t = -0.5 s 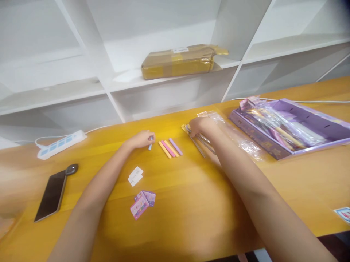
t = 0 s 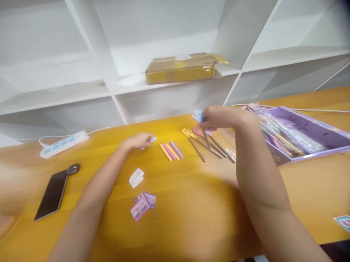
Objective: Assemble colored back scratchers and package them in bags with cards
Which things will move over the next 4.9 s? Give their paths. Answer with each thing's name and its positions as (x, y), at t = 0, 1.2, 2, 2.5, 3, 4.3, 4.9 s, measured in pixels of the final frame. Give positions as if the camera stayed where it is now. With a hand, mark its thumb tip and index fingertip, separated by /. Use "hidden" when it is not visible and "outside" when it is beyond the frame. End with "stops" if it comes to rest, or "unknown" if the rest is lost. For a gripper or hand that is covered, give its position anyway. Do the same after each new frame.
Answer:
light blue handle grip: (149, 143) (141, 125) (137, 122) (138, 121) stops
blue claw back scratcher with metal rod: (203, 130) (207, 97) (207, 100) (210, 97) (207, 100) (200, 86) (197, 87)
left hand: (148, 146)/(149, 144) (147, 125)/(148, 125) (141, 122)/(145, 123) (138, 123)/(144, 124) (138, 123)/(144, 122) (138, 122)/(142, 121) (136, 121)/(141, 122)
right hand: (201, 127)/(210, 130) (196, 107)/(210, 96) (205, 103)/(212, 96) (207, 98)/(218, 93) (201, 107)/(209, 101) (204, 75)/(202, 86) (204, 77)/(196, 87)

